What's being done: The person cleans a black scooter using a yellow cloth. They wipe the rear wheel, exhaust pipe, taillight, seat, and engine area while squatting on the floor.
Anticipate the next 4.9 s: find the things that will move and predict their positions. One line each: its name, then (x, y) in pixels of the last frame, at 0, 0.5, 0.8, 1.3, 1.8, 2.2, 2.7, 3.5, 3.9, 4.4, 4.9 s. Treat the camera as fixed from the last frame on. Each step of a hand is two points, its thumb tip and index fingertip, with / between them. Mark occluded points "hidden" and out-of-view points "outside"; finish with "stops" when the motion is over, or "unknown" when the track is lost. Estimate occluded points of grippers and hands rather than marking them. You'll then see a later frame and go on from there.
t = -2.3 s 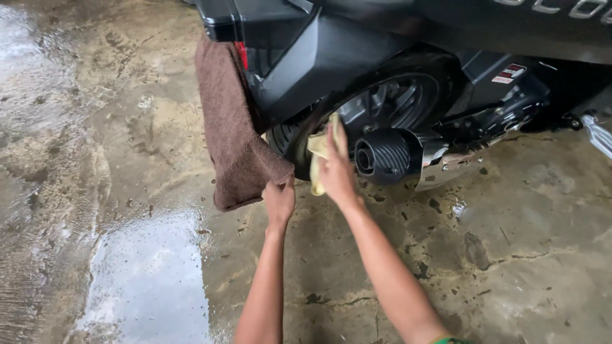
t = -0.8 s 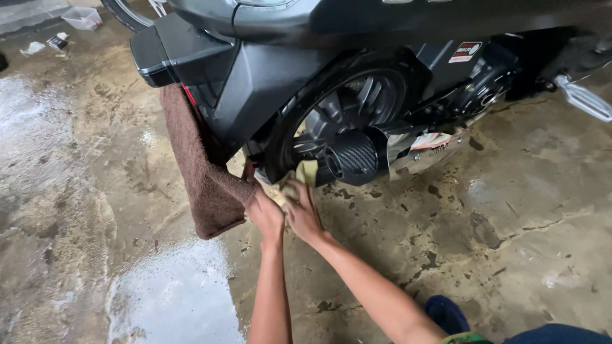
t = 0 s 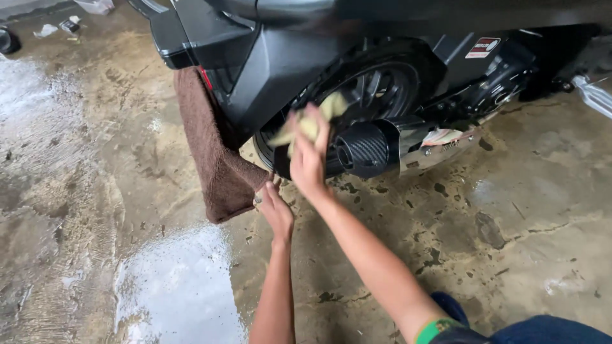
yellow cloth: (308, 122) (301, 147) (308, 123) (284, 147) (163, 29) outside outside outside (144, 6) (156, 51) (169, 48)
black scooter rear wheel: (352, 107) (354, 113) (355, 111) (368, 104) hidden hidden hidden hidden hidden hidden hidden
left hand: (270, 181)/(275, 175) (274, 178)/(271, 171) (266, 150)/(257, 134) (274, 182)/(289, 193) (190, 133)/(207, 135) outside outside outside (141, 47)/(151, 42) (153, 64)/(156, 55) (182, 63)/(191, 59)
right hand: (293, 137)/(300, 115) (294, 153)/(288, 140) (285, 146)/(284, 125) (291, 162)/(318, 126) (190, 79)/(174, 31) outside outside (167, 9)/outside (126, 10)/outside (195, 52)/(151, 43) (186, 61)/(152, 35)

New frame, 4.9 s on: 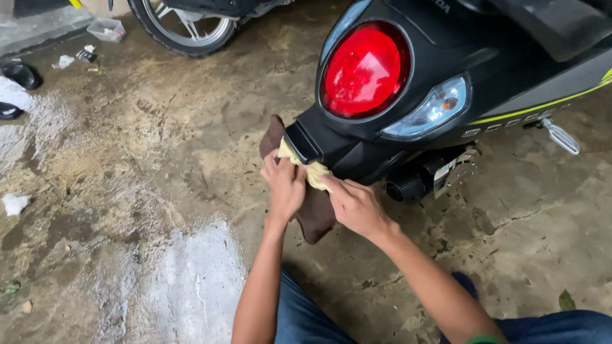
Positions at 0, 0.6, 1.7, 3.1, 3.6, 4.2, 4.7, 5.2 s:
yellow cloth: (306, 167) (316, 199) (406, 35) outside outside outside outside outside
left hand: (303, 167)/(304, 161) (288, 182)/(282, 176) (396, 27)/outside outside outside unknown
right hand: (333, 186)/(315, 175) (358, 187)/(342, 178) (415, 69)/(431, 34) outside outside outside outside outside

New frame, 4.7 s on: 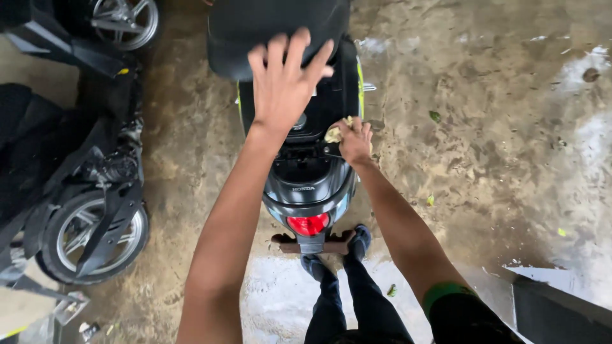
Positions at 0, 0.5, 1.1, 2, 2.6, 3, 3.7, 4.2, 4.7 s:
yellow cloth: (337, 132) (309, 172) (296, 170) (280, 182) (347, 167) (356, 168) (338, 190) (289, 211) (307, 194)
black scooter seat: (277, 29) (301, 32) (296, 41) (288, 40) (295, 58) (299, 72) (291, 90) stops
left hand: (326, 70)/(326, 44) (326, 76)/(340, 61) (292, 113)/(319, 90) (297, 99)/(327, 80) (321, 145)/(336, 134) (316, 175)/(328, 165) (303, 184)/(315, 173) (268, 215)/(277, 199) (298, 219)/(309, 193)
right hand: (345, 140)/(334, 127) (290, 180)/(277, 177) (301, 194)/(300, 190) (285, 195)/(269, 201) (340, 185)/(334, 175) (357, 162)/(361, 151) (311, 212)/(315, 200) (302, 222)/(305, 202) (294, 216)/(308, 189)

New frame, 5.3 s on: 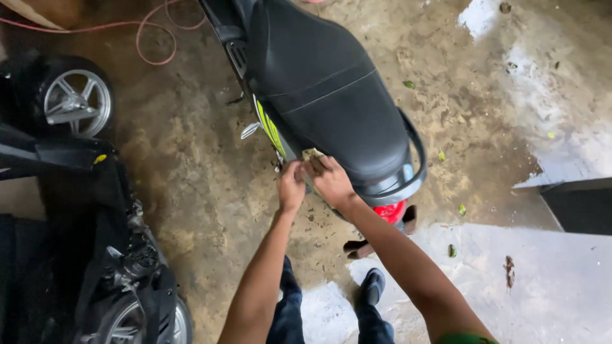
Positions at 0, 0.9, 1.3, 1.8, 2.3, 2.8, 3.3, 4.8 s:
yellow cloth: (311, 158) (318, 126) (320, 135) (299, 128) (304, 105) (318, 114) (365, 131) (380, 131)
left hand: (307, 167)/(306, 164) (313, 125)/(319, 116) (307, 123)/(303, 120) (290, 95)/(291, 92) (305, 91)/(302, 78) (313, 100)/(304, 83) (371, 134)/(361, 118) (387, 138)/(384, 118)
right hand: (311, 172)/(309, 171) (318, 143)/(312, 135) (340, 146)/(333, 143) (324, 136)/(322, 128) (332, 120)/(325, 111) (351, 115)/(352, 117) (404, 131)/(396, 127) (379, 148)/(386, 129)

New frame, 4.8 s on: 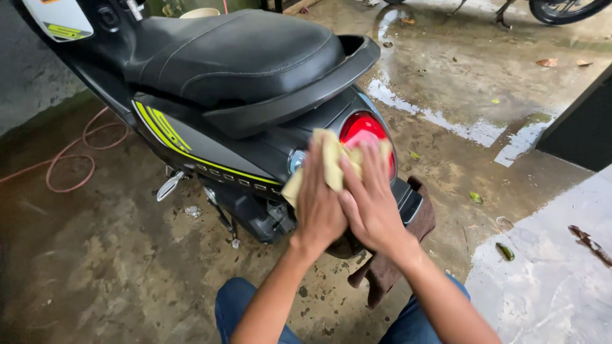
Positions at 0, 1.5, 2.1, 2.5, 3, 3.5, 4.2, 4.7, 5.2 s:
yellow cloth: (333, 164) (371, 208) (356, 216) (380, 222) (409, 192) (344, 230) (387, 252) (381, 270) (374, 260)
left hand: (348, 172)/(329, 142) (361, 219)/(370, 210) (350, 224)/(341, 201) (370, 220)/(378, 216) (385, 204)/(393, 198) (334, 218)/(335, 214) (391, 254)/(400, 243) (389, 262)/(397, 262) (378, 259)/(387, 256)
right hand: (341, 193)/(339, 156) (374, 219)/(387, 213) (373, 213)/(366, 214) (405, 228)/(397, 233) (406, 183)/(416, 165) (362, 230)/(367, 216) (380, 273)/(393, 252) (379, 277)/(391, 269) (368, 268)/(384, 267)

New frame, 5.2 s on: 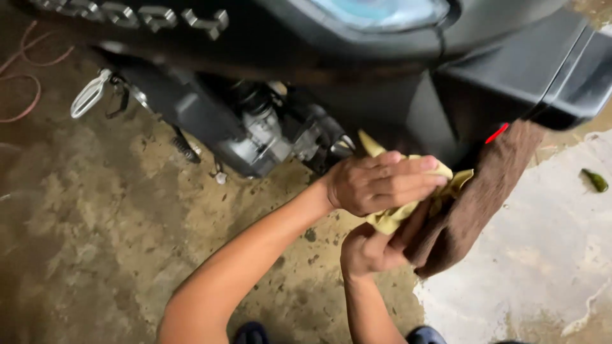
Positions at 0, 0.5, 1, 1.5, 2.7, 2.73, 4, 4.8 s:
yellow cloth: (406, 196) (186, 120) (190, 115) (115, 68) (213, 149) (214, 149) (174, 226) (169, 228)
left hand: (417, 194)/(436, 186) (175, 117)/(163, 93) (181, 121)/(176, 105) (129, 87)/(97, 57) (212, 174)/(206, 148) (214, 174)/(207, 148) (153, 194)/(161, 196) (44, 182)/(66, 171)
right hand: (395, 211)/(425, 207) (201, 142)/(192, 97) (205, 132)/(201, 105) (108, 73)/(78, 56) (212, 169)/(198, 155) (212, 170)/(199, 155) (205, 223)/(215, 211) (218, 161)/(217, 156)

